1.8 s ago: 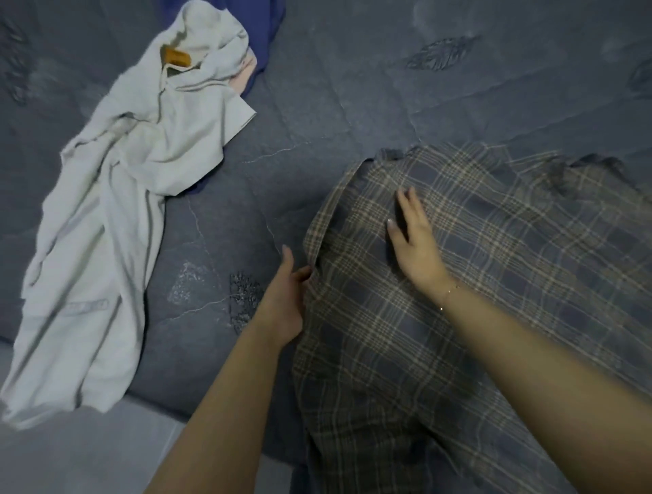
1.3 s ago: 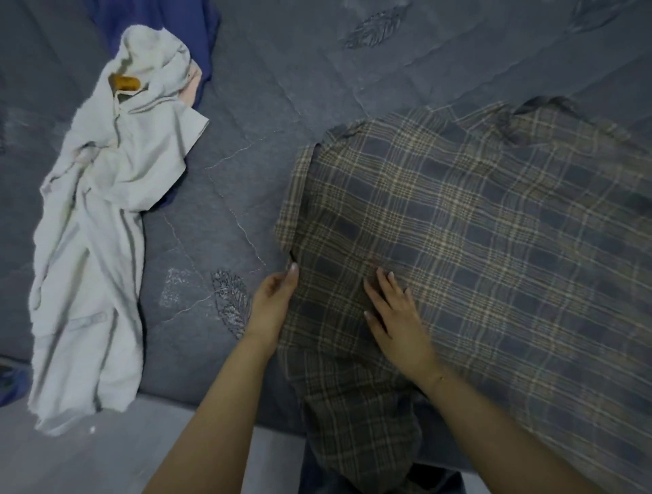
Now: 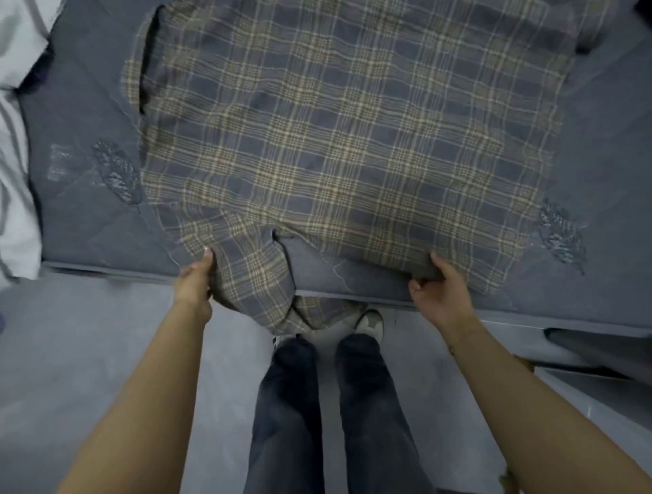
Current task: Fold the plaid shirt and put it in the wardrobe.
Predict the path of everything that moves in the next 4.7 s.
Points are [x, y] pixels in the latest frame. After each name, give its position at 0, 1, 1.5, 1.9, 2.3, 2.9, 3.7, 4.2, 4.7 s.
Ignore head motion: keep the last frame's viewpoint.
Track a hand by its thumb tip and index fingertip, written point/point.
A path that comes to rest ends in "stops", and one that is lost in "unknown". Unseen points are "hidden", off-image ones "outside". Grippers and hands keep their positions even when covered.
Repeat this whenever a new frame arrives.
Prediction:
gray and yellow plaid shirt: [351, 122] [338, 140] [341, 122] [367, 52] [375, 59] [373, 62] [382, 71] [368, 57] [343, 63]
left hand: [214, 250]/[215, 263] [170, 240]/[172, 248] [163, 232]/[164, 253] [167, 103]/[174, 108] [213, 61]/[223, 57] [352, 142]/[353, 122] [393, 160]/[396, 134] [344, 140]/[351, 125] [220, 197]/[222, 201]
right hand: [423, 258]/[431, 256] [476, 289]/[461, 283] [482, 288]/[477, 286] [553, 202]/[536, 203] [529, 172]/[512, 167] [502, 157]/[508, 144] [456, 177]/[460, 152] [457, 174]/[468, 146] [252, 171]/[251, 171]

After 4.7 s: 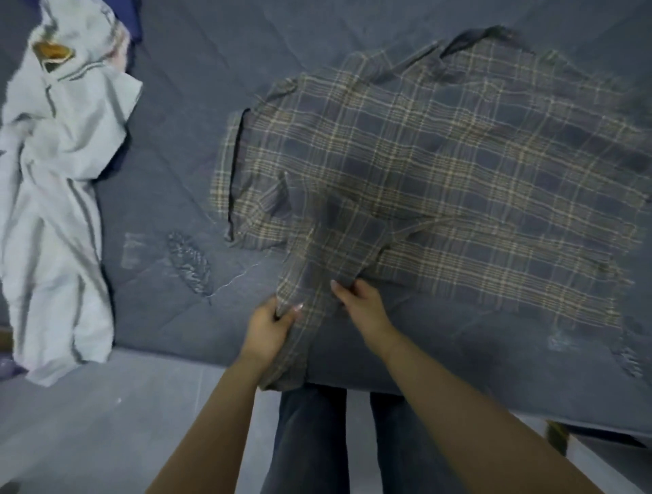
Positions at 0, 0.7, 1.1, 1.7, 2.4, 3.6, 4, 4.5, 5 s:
gray and yellow plaid shirt: [433, 183] [435, 164] [416, 175] [434, 172] [452, 171] [463, 170] [484, 170] [495, 169] [506, 162]
left hand: [299, 305]/[299, 307] [258, 220]/[249, 208] [238, 223]/[236, 234] [321, 229]/[312, 222] [365, 191]/[373, 192] [374, 223]/[374, 228] [548, 241]/[547, 234] [492, 239]/[485, 226] [527, 249]/[520, 227]
right hand: [332, 281]/[330, 279] [366, 163]/[380, 158] [313, 295]/[319, 290] [464, 302]/[455, 272] [526, 293]/[516, 298] [567, 306]/[547, 316] [601, 281]/[613, 260] [620, 267]/[624, 286] outside/[649, 301]

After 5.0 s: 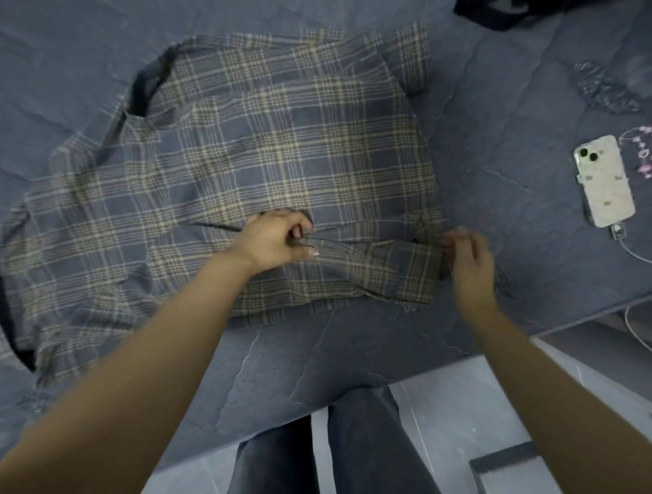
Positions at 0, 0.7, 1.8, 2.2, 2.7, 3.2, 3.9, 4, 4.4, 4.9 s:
gray and yellow plaid shirt: [239, 188] [260, 177] [246, 195] [233, 204] [218, 222] [211, 225] [245, 260] [247, 258] [237, 268] [232, 248]
left hand: [316, 251]/[311, 226] [346, 249]/[345, 240] [311, 262]/[308, 227] [209, 287]/[211, 272] [58, 359]/[38, 363] [60, 368]/[85, 356] [121, 411]/[101, 424] [122, 406]/[128, 396] [205, 354]/[204, 352] [136, 346]/[138, 355]
right hand: [458, 233]/[448, 239] [434, 240]/[447, 260] [383, 251]/[397, 213] [335, 298]/[328, 277] [262, 301]/[259, 299] [364, 275]/[345, 270] [437, 297]/[431, 290] [444, 300]/[431, 299] [339, 327]/[340, 327] [170, 300]/[179, 275]

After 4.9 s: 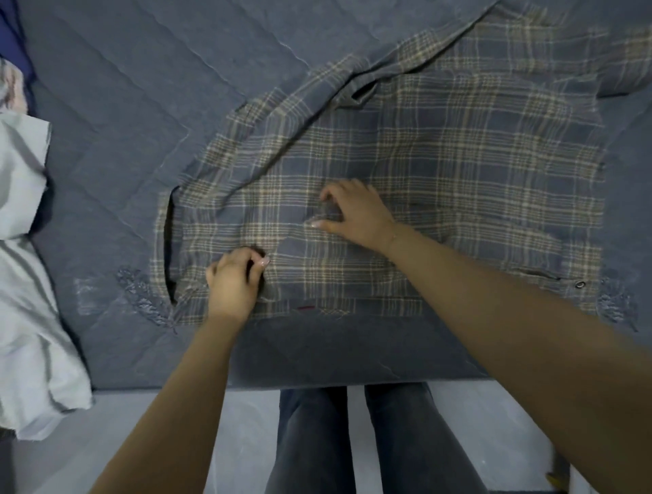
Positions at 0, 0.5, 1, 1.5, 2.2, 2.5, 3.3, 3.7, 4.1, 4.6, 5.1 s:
gray and yellow plaid shirt: [397, 188] [382, 175] [389, 180] [415, 173] [436, 162] [413, 177] [398, 186] [386, 199] [384, 196] [385, 200] [391, 204]
left hand: [261, 257]/[259, 267] [253, 262]/[250, 252] [338, 102]/[340, 91] [436, 86]/[424, 73] [431, 122]/[427, 102] [431, 203]/[413, 200] [411, 219]/[421, 214] [455, 208]/[457, 160] [463, 218]/[463, 162] [415, 251]/[463, 216] [431, 260]/[451, 235]
right hand: [314, 221]/[323, 201] [326, 211]/[331, 197] [447, 143]/[440, 127] [570, 86]/[596, 102] [649, 83]/outside [607, 239]/[609, 246] [565, 270]/[583, 263] [545, 175]/[550, 171] [570, 174]/[592, 175] [530, 277]/[528, 230] [509, 289]/[519, 249]

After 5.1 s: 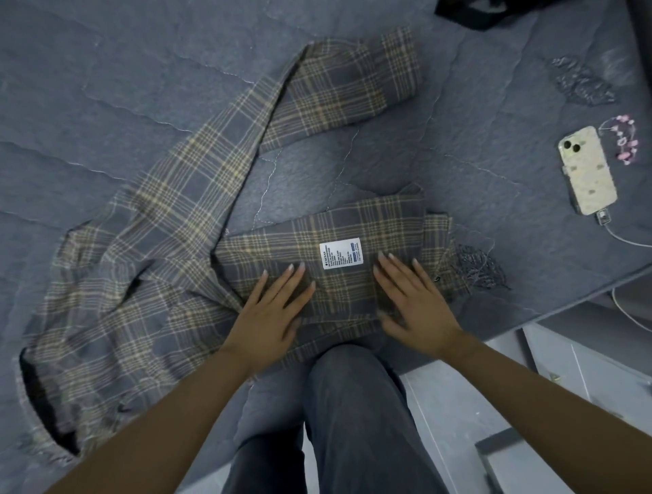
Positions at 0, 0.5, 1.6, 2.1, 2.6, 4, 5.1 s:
gray and yellow plaid shirt: [232, 285] [232, 281] [231, 286] [229, 279] [180, 307] [198, 331] [227, 327]
left hand: [298, 314]/[310, 281] [327, 276]/[315, 229] [325, 267]/[309, 226] [104, 211]/[87, 203] [32, 265]/[27, 285] [89, 347]/[88, 319] [134, 375]/[141, 381]
right hand: [380, 310]/[377, 267] [402, 207]/[397, 189] [379, 229]/[389, 191] [211, 203]/[222, 217] [173, 237]/[185, 231] [187, 345]/[193, 336] [283, 321]/[281, 327]

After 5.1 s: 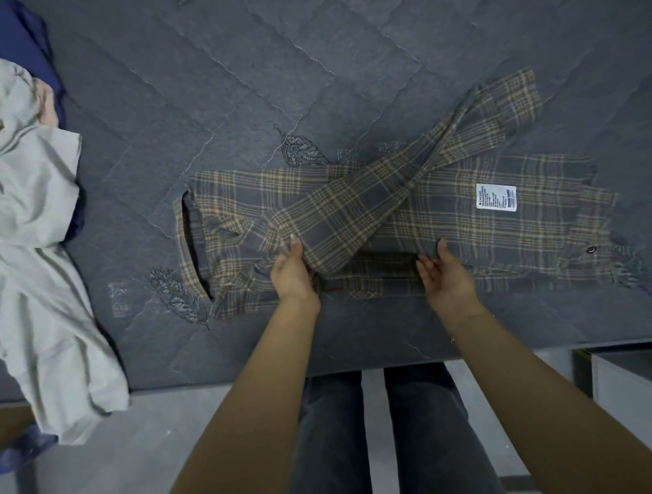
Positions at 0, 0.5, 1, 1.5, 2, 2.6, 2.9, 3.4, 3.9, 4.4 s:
gray and yellow plaid shirt: [392, 224] [395, 229] [392, 226] [395, 224] [398, 228] [388, 230] [393, 224] [395, 226] [405, 219] [466, 234]
left hand: [298, 237]/[304, 243] [301, 263]/[280, 269] [360, 243]/[359, 230] [314, 222]/[300, 205] [328, 214]/[317, 225] [315, 193]/[299, 203] [350, 213]/[358, 175] [418, 263]/[433, 205] [476, 265]/[480, 239] [599, 187]/[560, 175]
right hand: [436, 240]/[429, 246] [433, 258]/[421, 280] [448, 112]/[461, 121] [488, 153]/[484, 139] [571, 201]/[528, 194] [546, 219]/[536, 219] [568, 221]/[558, 215] [567, 250]/[582, 260] [580, 249]/[592, 255] [575, 253]/[544, 266]

